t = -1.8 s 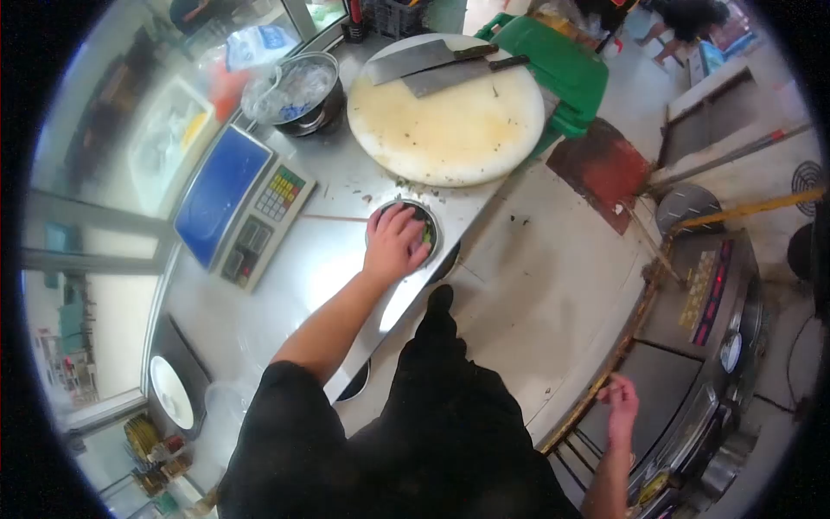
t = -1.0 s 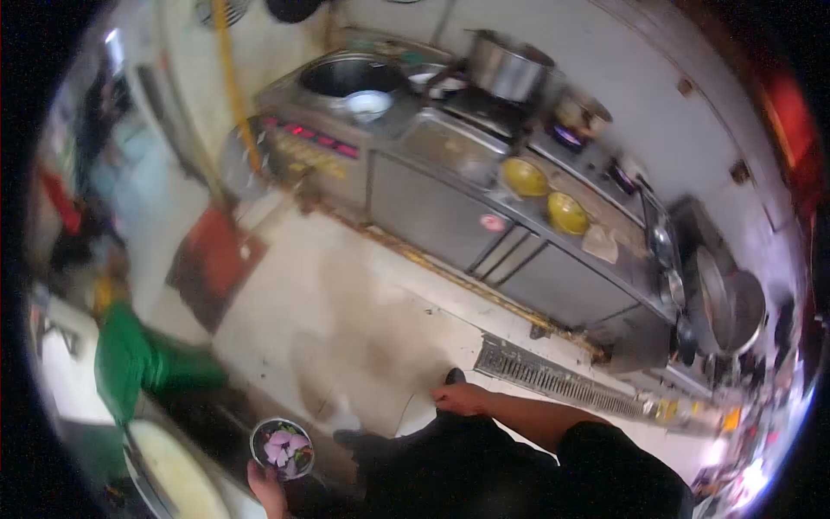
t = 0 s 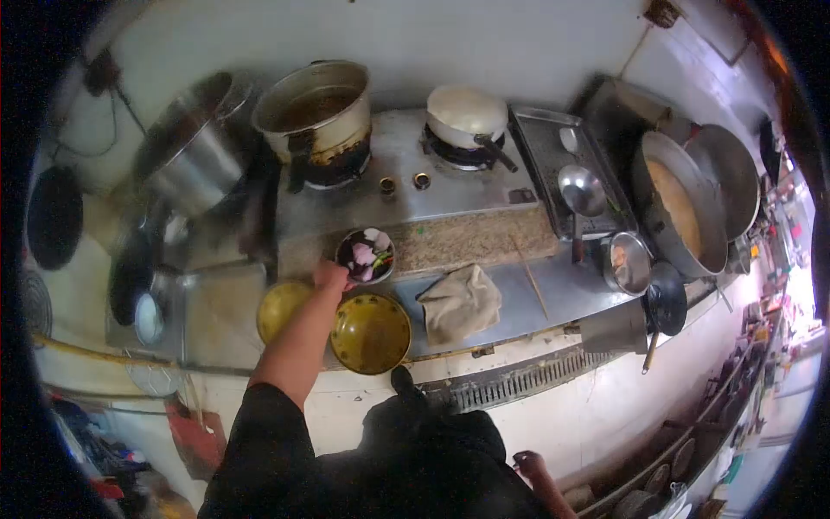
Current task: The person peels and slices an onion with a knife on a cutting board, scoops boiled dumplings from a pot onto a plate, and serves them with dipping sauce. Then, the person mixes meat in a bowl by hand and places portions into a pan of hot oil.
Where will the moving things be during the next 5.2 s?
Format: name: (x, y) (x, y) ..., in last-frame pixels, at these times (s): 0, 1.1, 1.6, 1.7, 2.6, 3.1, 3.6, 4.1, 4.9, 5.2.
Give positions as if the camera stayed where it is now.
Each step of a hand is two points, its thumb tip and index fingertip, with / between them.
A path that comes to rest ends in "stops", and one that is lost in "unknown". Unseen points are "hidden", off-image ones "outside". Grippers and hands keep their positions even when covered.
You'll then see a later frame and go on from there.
beige cloth: (459, 304) (473, 300) (459, 232) (471, 201) (506, 168) (445, 183) (558, 234) (647, 345) (682, 385) (668, 386)
aluminium saucepan with black handle: (466, 117) (466, 117) (466, 117) (466, 117) (460, 110) (440, 116) (552, 142) (660, 259) (690, 310) (679, 309)
batch of boiled dumplings: (467, 106) (467, 106) (467, 106) (467, 106) (461, 106) (444, 113) (562, 142) (671, 261) (698, 308) (687, 307)
left hand: (343, 269)/(343, 271) (482, 285)/(473, 269) (465, 214)/(465, 216) (469, 174)/(472, 174) (489, 140)/(503, 144) (456, 147)/(460, 145) (581, 200)/(585, 204) (680, 322)/(675, 323) (704, 355)/(698, 356) (692, 363)/(690, 366)
right hand: (514, 457)/(514, 457) (598, 357)/(596, 359) (584, 349)/(582, 352) (585, 351)/(584, 353) (578, 392)/(578, 398) (600, 396)/(598, 396) (652, 401)/(651, 405) (685, 366)/(684, 366) (722, 311)/(723, 313) (727, 319)/(726, 317)

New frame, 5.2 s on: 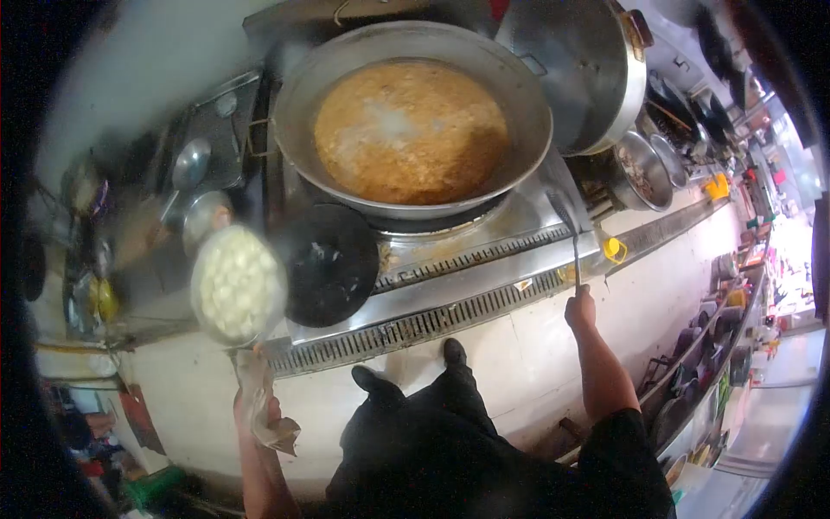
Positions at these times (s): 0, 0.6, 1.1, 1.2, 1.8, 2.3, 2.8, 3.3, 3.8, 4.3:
beige cloth: (262, 402) (245, 408) (257, 401) (257, 399) (276, 381) (277, 375) (273, 370) (270, 361) (254, 349) (247, 359)
aluminium saucepan with black handle: (239, 287) (224, 297) (219, 304) (217, 304) (239, 290) (238, 283) (231, 275) (236, 263) (235, 254) (188, 262)
batch of boiled dumplings: (237, 285) (223, 298) (217, 307) (215, 306) (242, 287) (258, 274) (270, 267) (278, 265) (293, 267) (296, 270)
perforated steel skimmer: (562, 208) (467, 289) (279, 281) (279, 279) (285, 265) (296, 261) (298, 262) (298, 263) (297, 267) (297, 273)
left hand: (252, 384)/(259, 388) (227, 384)/(238, 391) (242, 392)/(247, 380) (243, 392)/(246, 377) (263, 372)/(267, 360) (265, 364)/(269, 356) (261, 357)/(260, 350) (258, 354)/(250, 351) (254, 356)/(238, 355) (227, 351)/(224, 344)
right hand: (577, 298)/(581, 294) (510, 403)/(511, 401) (362, 377)/(363, 374) (356, 371)/(357, 368) (358, 357)/(358, 353) (370, 352)/(370, 347) (371, 348)/(371, 345) (373, 346)/(372, 344) (380, 350)/(380, 353) (394, 352)/(393, 354)

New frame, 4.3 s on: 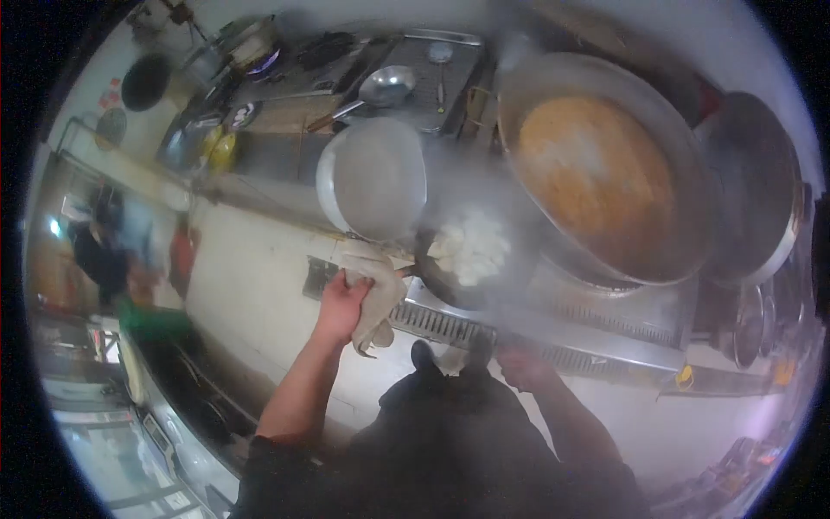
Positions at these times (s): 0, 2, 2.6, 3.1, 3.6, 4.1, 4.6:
beige cloth: (375, 298) hidden (281, 146) stops
aluminium saucepan with black handle: (372, 179) (314, 41) stops
batch of boiled dumplings: (469, 248) hidden (484, 248) (486, 240) (499, 131) (256, 295) (187, 359)
perforated steel skimmer: (469, 252) hidden (457, 246) (459, 254) (438, 167) (229, 325) (185, 368)

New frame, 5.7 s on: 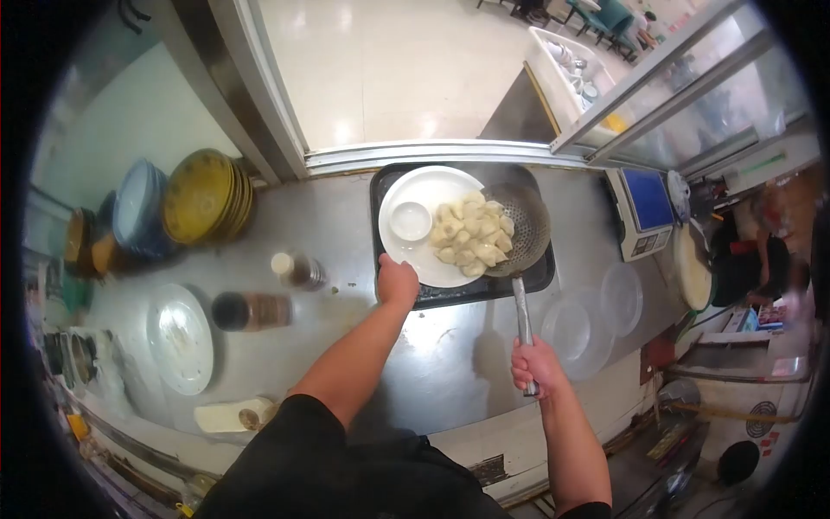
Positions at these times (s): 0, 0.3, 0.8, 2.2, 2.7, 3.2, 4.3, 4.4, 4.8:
batch of boiled dumplings: (472, 234) (465, 229) (456, 223) stops
perforated steel skimmer: (507, 230) (509, 213) (504, 190) outside hidden hidden hidden hidden hidden
left hand: (403, 264)/(390, 262) (404, 265)/(391, 263) (406, 266)/(392, 262) outside/(496, 518) (481, 518)/(480, 513) (451, 409)/(448, 401) (414, 409)/(371, 395) (420, 413)/(372, 396) (421, 406)/(372, 388)
right hand: (518, 351)/(519, 347) (515, 334)/(518, 335) (515, 314)/(517, 315) outside outside outside (561, 149)/(553, 136) (564, 120)/(566, 107) (598, 117)/(604, 111)

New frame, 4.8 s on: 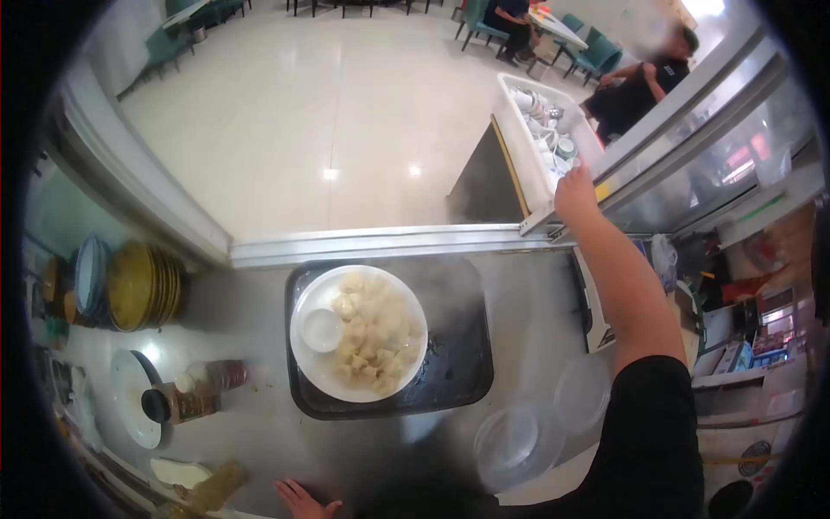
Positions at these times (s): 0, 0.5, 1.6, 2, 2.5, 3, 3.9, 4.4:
small white sauce bowl: hidden hidden hidden hidden hidden (505, 165) outside hidden
left hand: (338, 502)/(290, 481) (339, 502)/(289, 482) (338, 502)/(289, 481) (339, 501)/(290, 481) (338, 502)/(290, 480) (340, 505)/(292, 483) outside unknown
right hand: (559, 194)/(568, 184) (557, 172)/(559, 164) (553, 194)/(557, 195) (548, 198)/(552, 196) (540, 204)/(542, 205) (514, 172)/(505, 162) outside unknown

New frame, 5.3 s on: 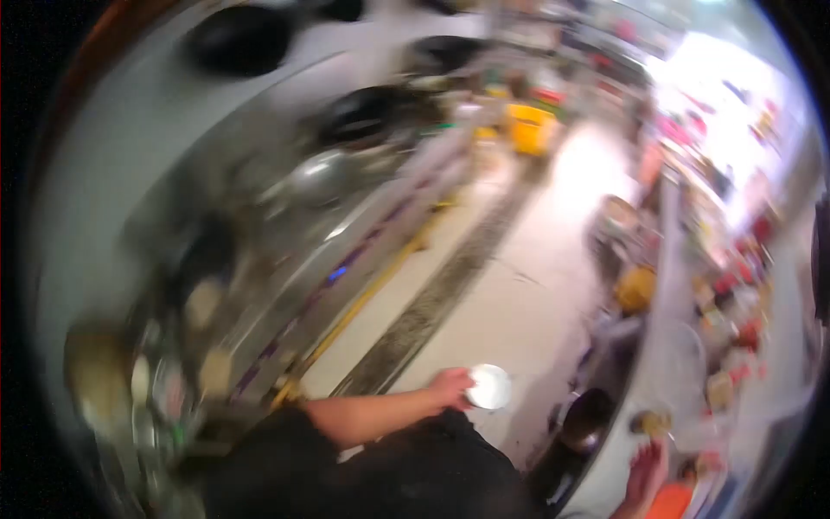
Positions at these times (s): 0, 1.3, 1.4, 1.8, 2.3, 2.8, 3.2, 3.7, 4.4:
small white sauce bowl: (488, 387) (687, 211) (697, 214) (704, 224) (697, 228) (696, 226) (701, 227) (701, 229) (693, 243)
large translucent plastic jug with green label: hidden (779, 262) (784, 237) (712, 237) (705, 247) (705, 245) (703, 245) (704, 273) (704, 273)
slim clear bottle with white cap: hidden (715, 339) (715, 339) (715, 339) (715, 339) (715, 339) (715, 339) (715, 339) (713, 256)
left hand: (473, 384)/(475, 384) (686, 201)/(685, 210) (696, 206)/(695, 214) (703, 217)/(702, 227) (695, 221)/(696, 230) (695, 220)/(695, 229) (698, 219)/(699, 228) (699, 220)/(699, 229) (691, 235)/(692, 245)
right hand: (659, 441)/(653, 440) (789, 255)/(788, 260) (798, 229)/(798, 235) (715, 218)/(717, 231) (701, 224)/(702, 234) (701, 223)/(703, 232) (709, 227)/(709, 240) (721, 323)/(720, 340) (709, 246)/(714, 248)

